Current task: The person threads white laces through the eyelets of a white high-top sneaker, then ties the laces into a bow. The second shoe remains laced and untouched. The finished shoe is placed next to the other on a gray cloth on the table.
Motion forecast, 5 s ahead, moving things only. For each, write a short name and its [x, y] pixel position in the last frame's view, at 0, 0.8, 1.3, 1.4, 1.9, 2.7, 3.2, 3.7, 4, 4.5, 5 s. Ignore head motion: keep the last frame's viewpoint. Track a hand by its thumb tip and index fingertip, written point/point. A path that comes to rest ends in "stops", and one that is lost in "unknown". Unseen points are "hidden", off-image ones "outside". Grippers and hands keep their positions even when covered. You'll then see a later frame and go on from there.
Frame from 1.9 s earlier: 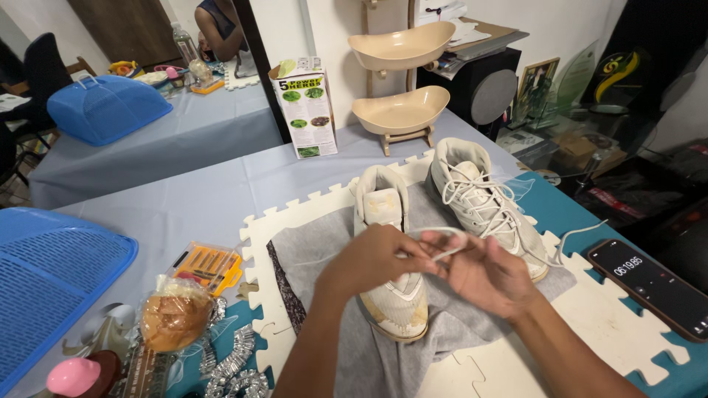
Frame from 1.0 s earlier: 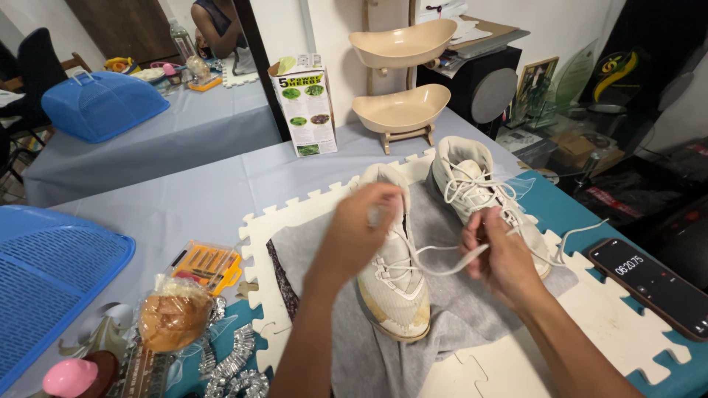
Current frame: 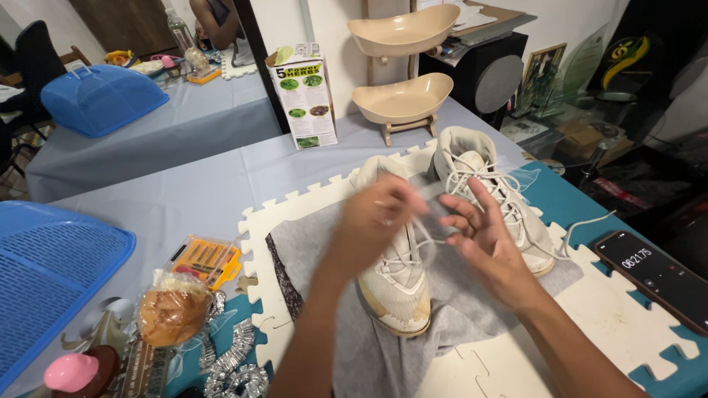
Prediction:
white shoelace: [405, 245] [391, 257] [401, 256] [401, 257] [405, 257] [405, 258] [399, 257] [400, 258] [401, 257] [415, 242] [419, 243]
left hand: [417, 203]/[419, 201] [395, 237]/[386, 235] [405, 238]/[401, 239] [404, 238]/[402, 240] [397, 241]/[393, 241] [399, 236]/[395, 235] [397, 236]/[394, 234] [402, 237]/[397, 233] [408, 239]/[401, 236] [386, 210]/[381, 187] [381, 206]/[380, 188]
right hand: [467, 241]/[467, 184] [409, 256]/[417, 237] [411, 250]/[418, 233] [414, 250]/[419, 234] [419, 250]/[418, 233] [422, 250]/[418, 235] [415, 249]/[415, 235] [415, 249]/[414, 236] [420, 248]/[415, 236] [492, 194]/[481, 202] [470, 228]/[467, 202]

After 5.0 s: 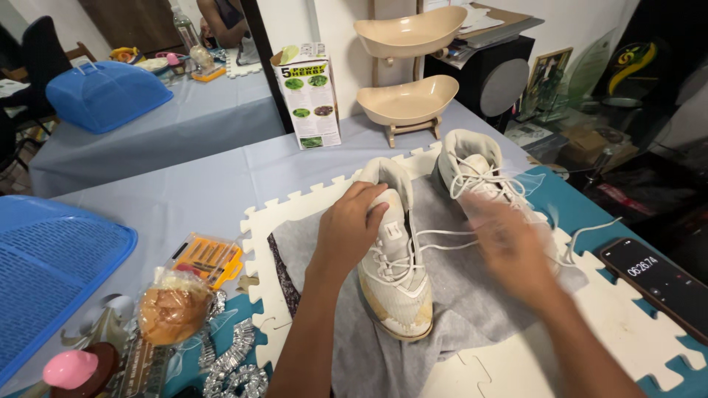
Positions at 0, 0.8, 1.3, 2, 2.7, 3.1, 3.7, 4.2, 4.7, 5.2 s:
white shoelace: [423, 243] [419, 240] [408, 247] [408, 249] [408, 249] [408, 249] [419, 247] [429, 237] hidden hidden
left hand: [385, 205]/[384, 188] [387, 201]/[384, 187] [393, 201]/[376, 181] [385, 187]/[382, 191] [382, 182]/[389, 193] [373, 181]/[380, 192] [371, 182]/[377, 187] [377, 182]/[382, 190] [381, 182]/[384, 186] [388, 187]/[387, 187]
right hand: [474, 230]/[472, 203] [483, 208]/[497, 182] [432, 238]/[430, 233] [421, 254]/[432, 221] [395, 309]/[423, 226] [391, 317]/[406, 261] [430, 263]/[448, 258] [498, 204]/[490, 211] unknown

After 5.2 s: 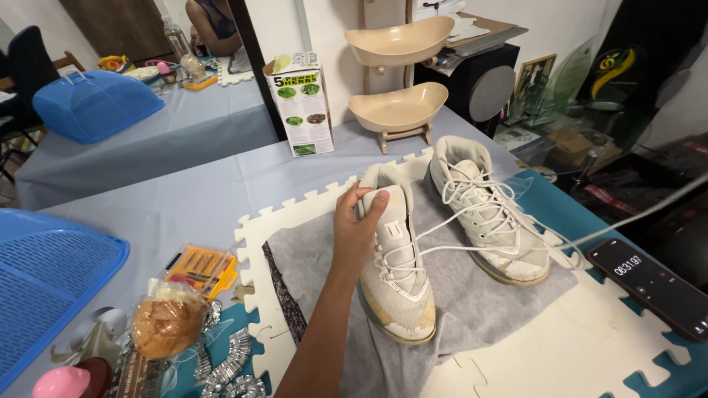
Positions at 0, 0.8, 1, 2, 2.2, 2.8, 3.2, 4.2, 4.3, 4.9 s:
white shoelace: hidden [408, 247] [407, 249] [402, 256] [402, 257] [401, 256] [415, 239] [391, 256] stops
left hand: [381, 196]/[380, 196] [373, 249]/[381, 237] [369, 254]/[381, 240] [374, 253]/[378, 245] [374, 254]/[378, 246] [370, 258]/[379, 246] [374, 253]/[378, 246] [370, 247]/[372, 247] [367, 246]/[370, 247] [367, 240]/[371, 231]

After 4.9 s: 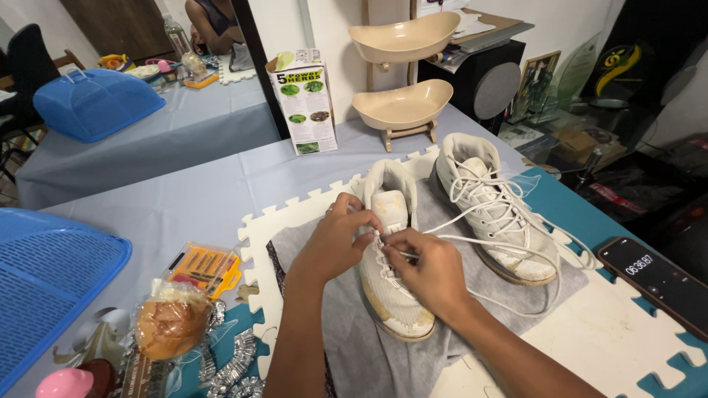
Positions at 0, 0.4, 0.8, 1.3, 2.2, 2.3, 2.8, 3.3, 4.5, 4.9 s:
white shoelace: [398, 252] [392, 251] [394, 251] [389, 246] [390, 252] [391, 252] [391, 253] [377, 238] [378, 241] [390, 248]
left hand: [375, 238]/[379, 229] [375, 243]/[382, 230] [376, 243]/[379, 236] [362, 231]/[366, 224] [377, 238]/[377, 233] [377, 243]/[379, 237] [379, 237]/[380, 237] [253, 206]/[250, 196] [277, 211]/[257, 199] [373, 241]/[368, 237]
right hand: [388, 254]/[390, 243] [384, 255]/[390, 238] [381, 276]/[404, 235] [383, 278]/[403, 232] [385, 277]/[396, 246] [385, 277]/[396, 245] [385, 276]/[395, 240] [387, 276]/[400, 235] [385, 289]/[433, 200] [402, 270]/[410, 256]

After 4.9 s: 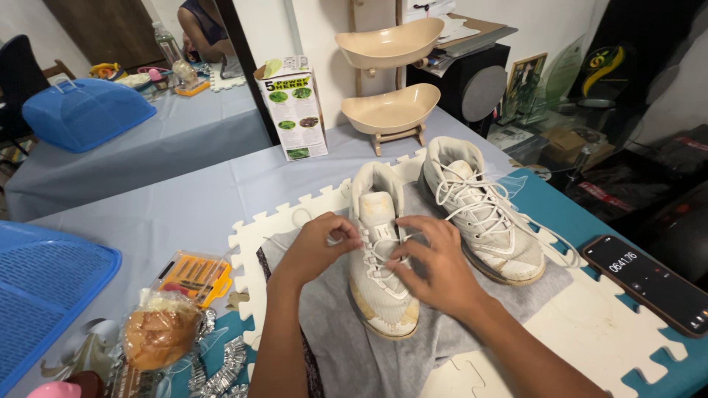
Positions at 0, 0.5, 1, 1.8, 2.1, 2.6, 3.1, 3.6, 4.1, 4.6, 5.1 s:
white shoelace: [376, 250] [383, 250] [375, 246] [386, 258] [386, 258] [386, 258] [375, 254] [390, 259] [390, 259] [390, 259] [400, 246]
left hand: [362, 243]/[357, 240] [358, 233]/[352, 232] [338, 214]/[340, 220] [379, 211]/[372, 187] [376, 197]/[370, 197] [365, 209]/[352, 201] [336, 228]/[334, 225] [379, 203]/[370, 202] [366, 192]/[372, 191] [368, 206]/[355, 183] [365, 214]/[346, 183]
right hand: [390, 271]/[397, 258] [413, 228]/[420, 225] [380, 297]/[397, 231] [375, 336]/[369, 304] [386, 354]/[374, 326] [374, 353]/[374, 325] [365, 347]/[378, 325] [367, 349]/[380, 330] [368, 350]/[381, 330] [446, 212]/[434, 263] [460, 200]/[445, 198]

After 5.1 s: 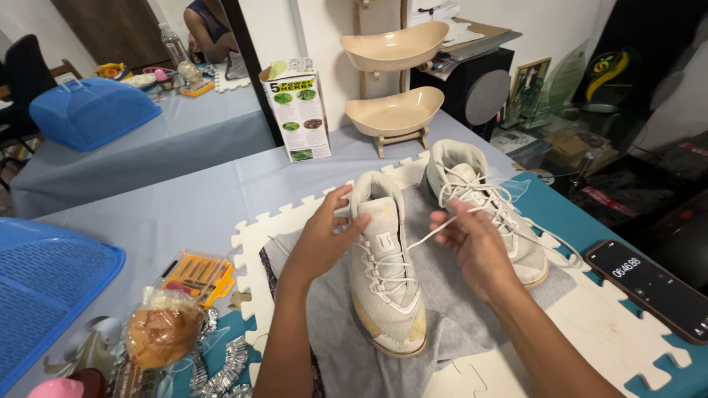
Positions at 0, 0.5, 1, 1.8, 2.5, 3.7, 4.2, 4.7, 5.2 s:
white shoelace: [405, 251] [400, 255] [394, 250] [408, 262] [381, 242] [394, 263] [397, 268] [404, 264] [401, 259]
left hand: [369, 218]/[351, 187] [361, 234]/[343, 250] [327, 191]/[360, 203] [414, 211]/[413, 207] [267, 186]/[270, 175] [389, 243]/[384, 239] [395, 244]/[389, 239] [403, 233]/[400, 230] [404, 235]/[401, 233]
right hand: [466, 205]/[450, 203] [478, 202]/[447, 214] [445, 219]/[429, 227] [441, 235]/[428, 253] [442, 224]/[434, 238] [403, 251]/[409, 240] [409, 251]/[411, 234] [415, 249]/[412, 236] [418, 239]/[410, 236]

